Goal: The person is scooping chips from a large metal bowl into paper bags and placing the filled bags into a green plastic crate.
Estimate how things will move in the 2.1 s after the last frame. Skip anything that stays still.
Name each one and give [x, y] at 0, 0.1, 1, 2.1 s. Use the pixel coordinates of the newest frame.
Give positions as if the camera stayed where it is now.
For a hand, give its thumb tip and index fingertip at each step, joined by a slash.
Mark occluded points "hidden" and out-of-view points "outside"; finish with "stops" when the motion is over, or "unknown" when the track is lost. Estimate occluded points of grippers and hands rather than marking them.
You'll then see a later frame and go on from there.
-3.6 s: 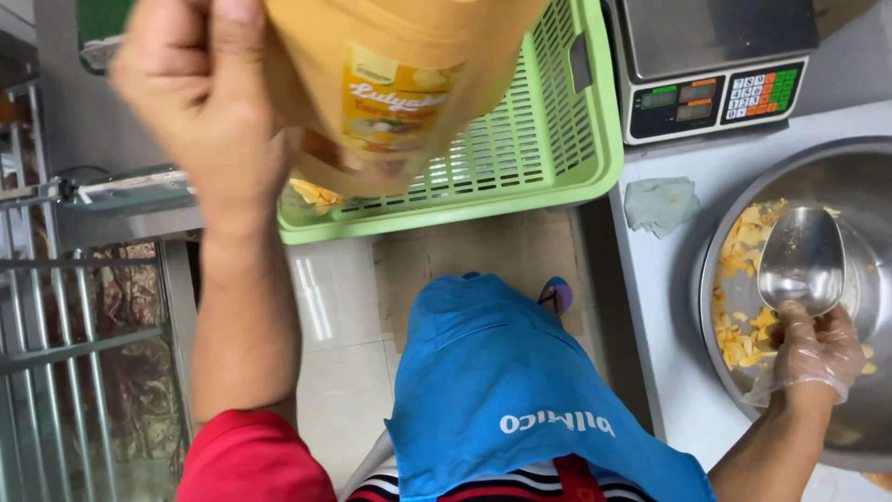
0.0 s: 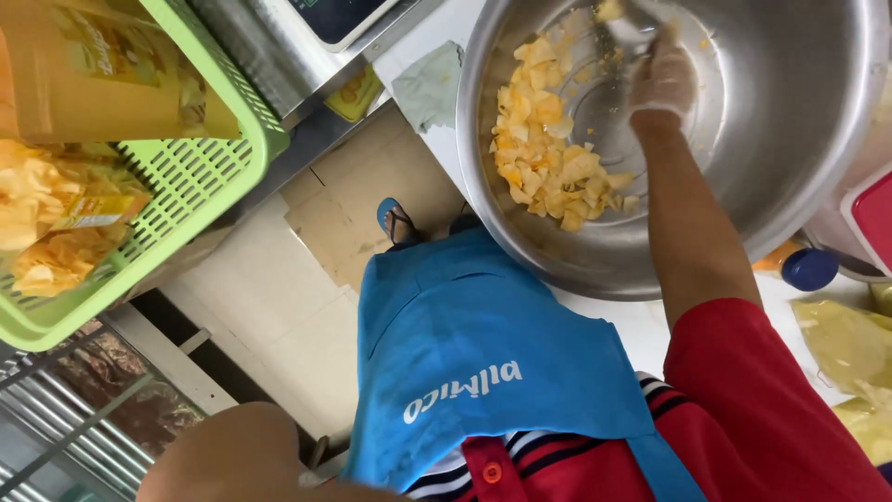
metal scoop: [634, 28] [574, 61] [683, 215] [777, 314]
pile of yellow chips: [546, 146] [548, 147] [564, 193] [554, 175]
right hand: [648, 64]/[657, 35] [594, 79]/[603, 62] [699, 241]/[711, 221] [735, 341]/[754, 332]

